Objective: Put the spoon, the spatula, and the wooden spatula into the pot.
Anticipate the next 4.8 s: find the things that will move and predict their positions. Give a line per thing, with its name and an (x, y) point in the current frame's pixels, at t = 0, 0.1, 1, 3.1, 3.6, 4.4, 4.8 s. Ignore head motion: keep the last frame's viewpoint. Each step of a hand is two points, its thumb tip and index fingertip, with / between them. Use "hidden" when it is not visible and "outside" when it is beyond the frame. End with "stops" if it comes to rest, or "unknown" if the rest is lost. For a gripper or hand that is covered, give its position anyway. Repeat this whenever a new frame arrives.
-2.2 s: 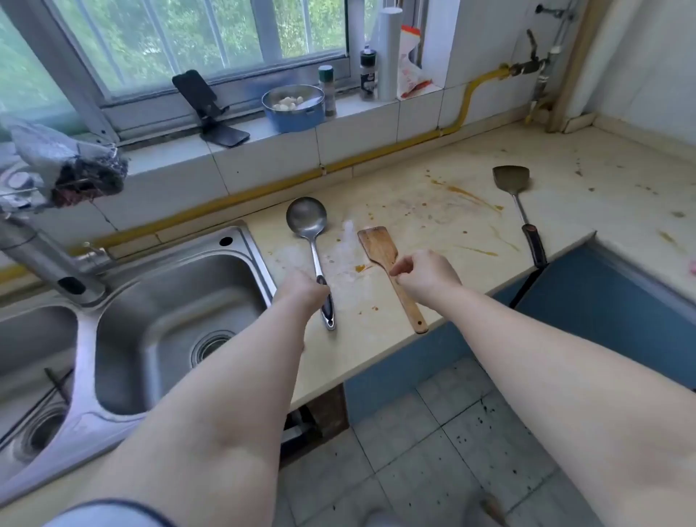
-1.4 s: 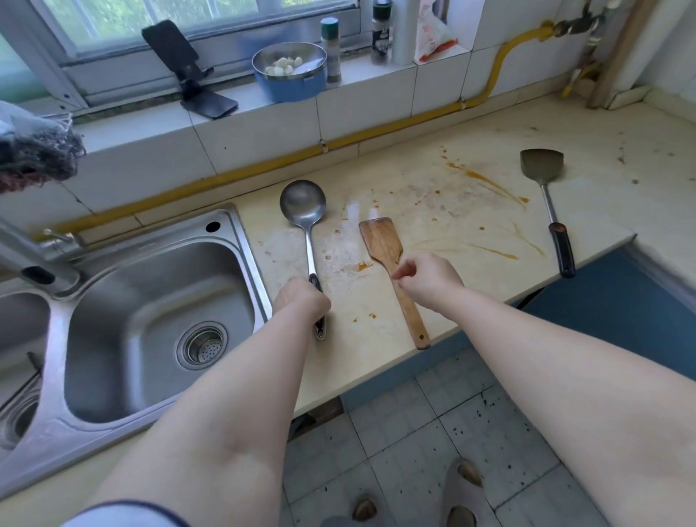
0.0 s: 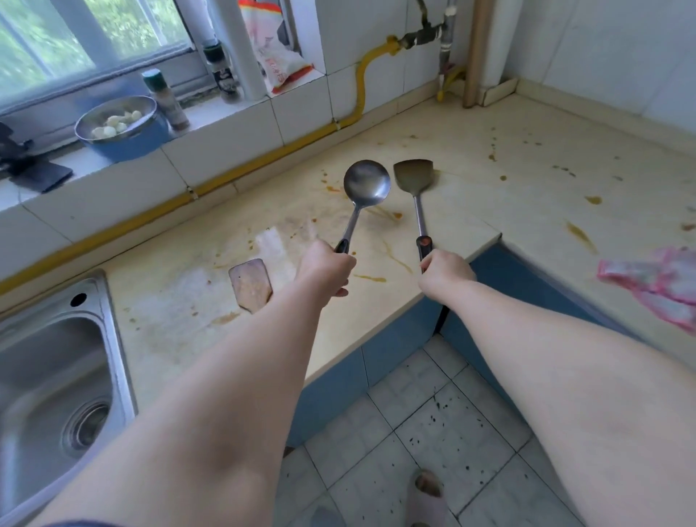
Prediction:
steel ladle with black handle: (355, 215) (360, 213) (376, 196) hidden outside outside outside
metal spatula with black handle: (420, 214) (421, 213) (432, 206) hidden outside outside outside
left hand: (347, 261)/(342, 262) (354, 257)/(348, 258) (371, 241)/(364, 239) unknown
right hand: (432, 272)/(425, 263) (432, 268)/(432, 254) (434, 246)/(440, 249) outside outside outside outside

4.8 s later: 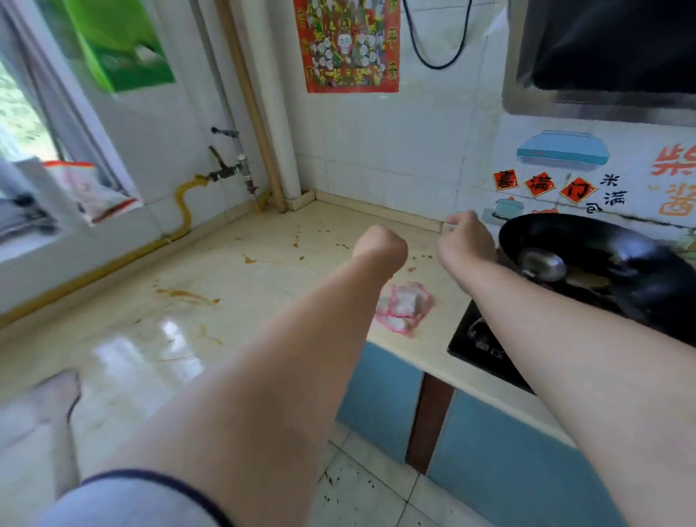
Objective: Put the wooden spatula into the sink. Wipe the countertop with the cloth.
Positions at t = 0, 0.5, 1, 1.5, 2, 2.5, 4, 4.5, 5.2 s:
wooden spatula: (60, 424) (60, 424) (60, 424) (60, 427) (54, 422) outside hidden outside outside
left hand: (387, 251)/(398, 261) (110, 354)/(120, 360) outside (50, 458)/(39, 465) (51, 445)/(42, 453) outside outside outside (121, 338)/(131, 345)
right hand: (456, 235)/(453, 218) (193, 311)/(186, 306) (56, 426)/(37, 428) (89, 412)/(74, 415) (71, 412)/(54, 417) outside outside outside (187, 333)/(183, 338)

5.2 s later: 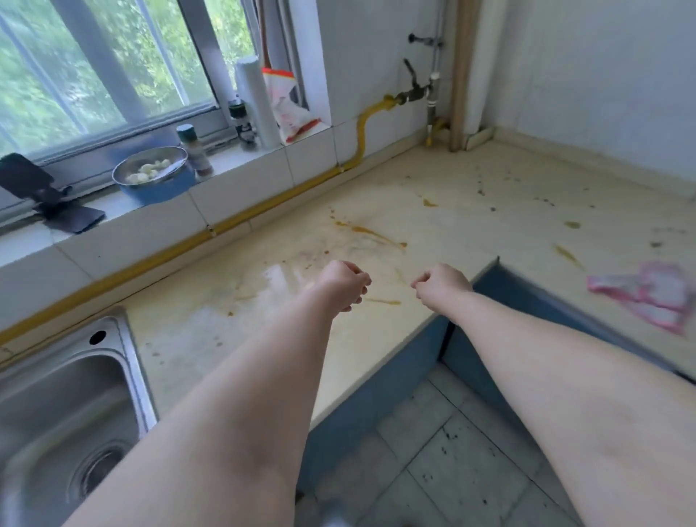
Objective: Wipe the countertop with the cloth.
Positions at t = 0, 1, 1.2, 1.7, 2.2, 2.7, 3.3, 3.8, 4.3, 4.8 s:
white cloth with pink trim: (650, 293) (650, 293) (642, 291) (629, 303) (526, 240) (344, 292) (242, 410) (192, 377) (158, 351) (209, 282)
left hand: (363, 275)/(369, 283) (553, 243)/(558, 250) (576, 252)/(578, 260) (594, 255)/(591, 262) (523, 214)/(507, 236) (324, 289)/(323, 306) (247, 424)/(240, 384) (225, 355)/(196, 348) (193, 328)/(163, 322) (231, 268)/(213, 260)
right hand: (427, 281)/(412, 284) (635, 275)/(660, 280) (646, 282)/(689, 285) (657, 289)/outside (557, 221)/(539, 211) (359, 289)/(355, 275) (291, 378)/(270, 369) (257, 327)/(233, 335) (238, 300)/(221, 304) (265, 271)/(252, 270)

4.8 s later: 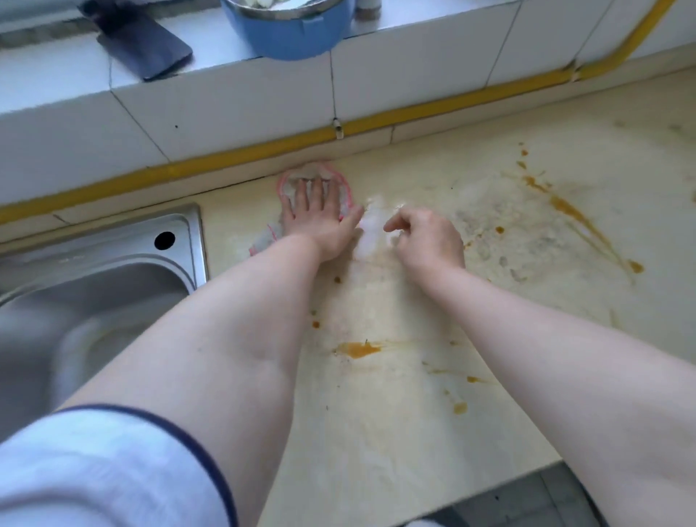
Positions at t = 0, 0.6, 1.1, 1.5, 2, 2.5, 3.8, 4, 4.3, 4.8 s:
white cloth with pink trim: (312, 201) (287, 218) (355, 242) (455, 236) (310, 307) (469, 356) (653, 349) (641, 351) (534, 352) (474, 261)
left hand: (357, 205)/(329, 177) (330, 225)/(306, 198) (408, 245)/(371, 220) (504, 260)/(472, 224) (367, 305)/(324, 282) (537, 358)/(479, 323) (520, 336)/(536, 312) (492, 337)/(516, 311) (431, 328)/(456, 303) (413, 232)/(432, 214)
right hand: (407, 234)/(387, 222) (441, 249)/(424, 211) (520, 286)/(492, 248) (568, 302)/(545, 260) (503, 320)/(471, 285) (600, 341)/(561, 299) (605, 346)/(604, 304) (590, 350)/(601, 304) (498, 370)/(487, 315) (437, 268)/(428, 234)

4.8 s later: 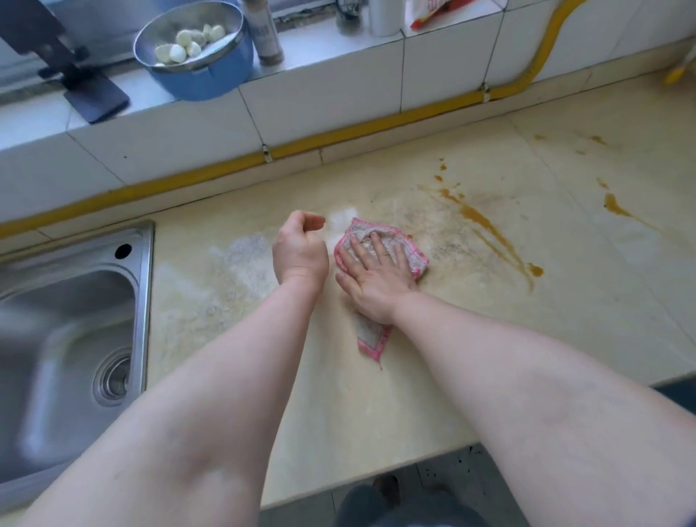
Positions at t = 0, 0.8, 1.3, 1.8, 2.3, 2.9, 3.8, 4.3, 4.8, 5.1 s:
white cloth with pink trim: (377, 266) (570, 266) (446, 306) (336, 288) (369, 205) (482, 185) (357, 353) (396, 326) (396, 266) (430, 253)
left hand: (305, 239)/(325, 223) (406, 260)/(432, 240) (303, 291)/(328, 269) (259, 261)/(275, 244) (313, 192)/(323, 179) (374, 173)/(390, 161) (301, 233)/(325, 216) (354, 275)/(375, 254) (437, 252)/(395, 222) (467, 235)/(424, 215)
right hand: (338, 272)/(340, 242) (522, 261)/(530, 231) (395, 305)/(407, 267) (293, 301)/(290, 269) (335, 206)/(330, 184) (443, 180)/(456, 156) (360, 337)/(358, 298) (480, 299)/(479, 271) (586, 275)/(548, 257) (635, 235)/(597, 221)

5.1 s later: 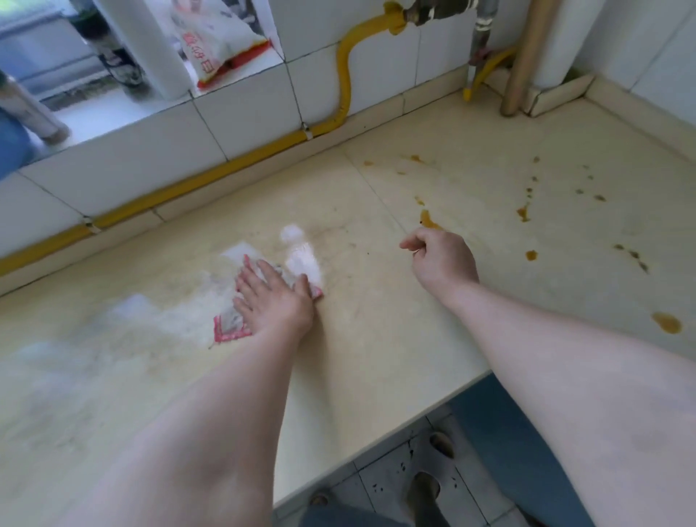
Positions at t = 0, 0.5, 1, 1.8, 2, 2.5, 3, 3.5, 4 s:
white cloth with pink trim: (264, 299) (430, 229) (335, 239) (371, 165) (397, 167) (461, 221) (556, 307) (437, 337) (293, 394)
left hand: (296, 275)/(255, 261) (472, 227)/(447, 194) (367, 225)/(337, 203) (403, 165)/(384, 133) (428, 172)/(417, 138) (501, 235)/(493, 196) (610, 339)/(604, 287) (484, 346)/(463, 298) (331, 394)/(311, 347)
right hand: (429, 251)/(402, 243) (534, 232)/(509, 224) (468, 223)/(441, 220) (496, 195)/(472, 191) (511, 204)/(486, 201) (588, 249)/(557, 240) (693, 328)/(652, 311) (571, 346)/(530, 332) (430, 393)/(394, 381)

